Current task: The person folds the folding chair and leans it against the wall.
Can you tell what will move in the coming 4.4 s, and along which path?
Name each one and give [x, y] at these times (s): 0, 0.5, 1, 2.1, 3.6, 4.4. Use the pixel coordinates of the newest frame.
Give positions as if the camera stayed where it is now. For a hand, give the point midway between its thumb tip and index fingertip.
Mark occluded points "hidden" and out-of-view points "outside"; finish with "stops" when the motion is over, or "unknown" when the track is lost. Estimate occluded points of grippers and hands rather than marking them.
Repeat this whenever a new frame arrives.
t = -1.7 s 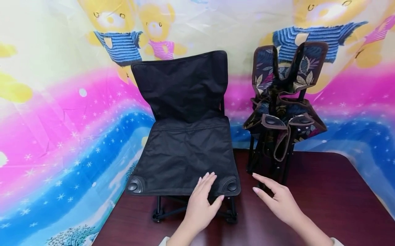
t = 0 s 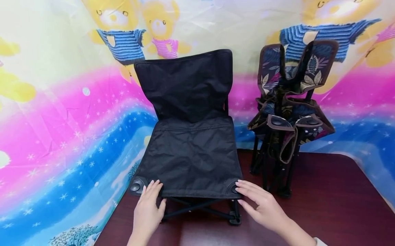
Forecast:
left hand: [166, 192] [156, 192] [148, 191] [137, 189] [138, 186] [142, 185]
right hand: [240, 196] [239, 196] [241, 196] [241, 194] [237, 191] [237, 188]

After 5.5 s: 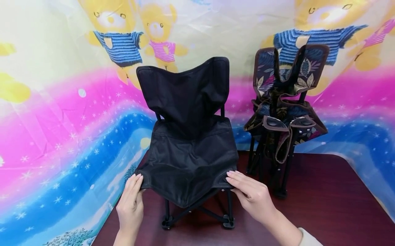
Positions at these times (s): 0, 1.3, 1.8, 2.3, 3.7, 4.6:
black folding chair: [189, 140] [191, 141] [192, 141] [192, 142] [194, 145] [195, 147]
left hand: [144, 182] [150, 174] [152, 172] [155, 171] [163, 168] [169, 167]
right hand: [231, 184] [223, 177] unknown

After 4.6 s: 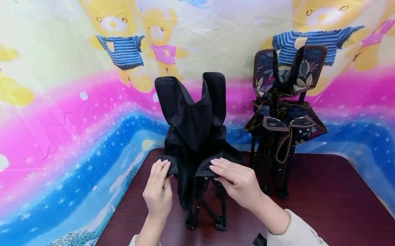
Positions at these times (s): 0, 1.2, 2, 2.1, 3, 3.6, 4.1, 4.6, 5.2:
left hand: [171, 167] [177, 164] [185, 162] [186, 162] [188, 161] [187, 161] [185, 162] [175, 163] [179, 179]
right hand: [215, 171] [210, 167] [209, 166] [209, 166] [209, 165] [210, 165] [211, 166] [219, 166] [228, 180]

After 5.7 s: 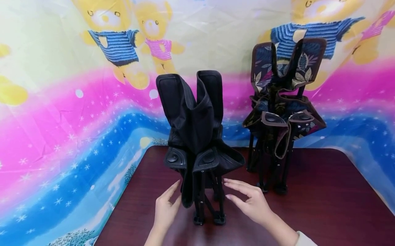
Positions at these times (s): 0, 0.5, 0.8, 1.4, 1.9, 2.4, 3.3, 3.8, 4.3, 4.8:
black folding chair: [196, 144] [196, 144] [196, 144] [196, 144] [196, 145] [196, 144] [196, 139] [196, 136] [195, 133] [195, 129]
left hand: [183, 188] [187, 194] [190, 197] [198, 201] [198, 199] [196, 198] [197, 190] [198, 186] [197, 181] [199, 175]
right hand: [228, 192] [227, 194] [227, 195] [225, 195] [224, 195] [220, 193] [220, 187] [220, 181] [219, 178] [219, 173]

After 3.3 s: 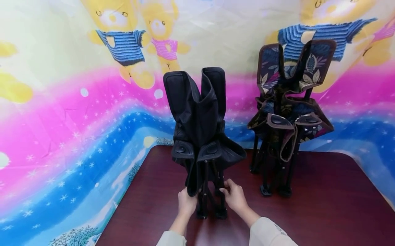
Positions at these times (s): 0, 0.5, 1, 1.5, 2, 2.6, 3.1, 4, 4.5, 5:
black folding chair: [201, 139] [200, 136] [199, 133] [199, 129] [199, 126] [200, 122] [201, 119] stops
left hand: [201, 191] [201, 187] [201, 181] [203, 176] [201, 171] [200, 166] [201, 161] [201, 158] [203, 160] [207, 166]
right hand: [223, 188] [224, 183] [223, 179] [223, 174] [223, 171] [222, 167] [223, 161] [224, 159] [224, 163] [232, 169]

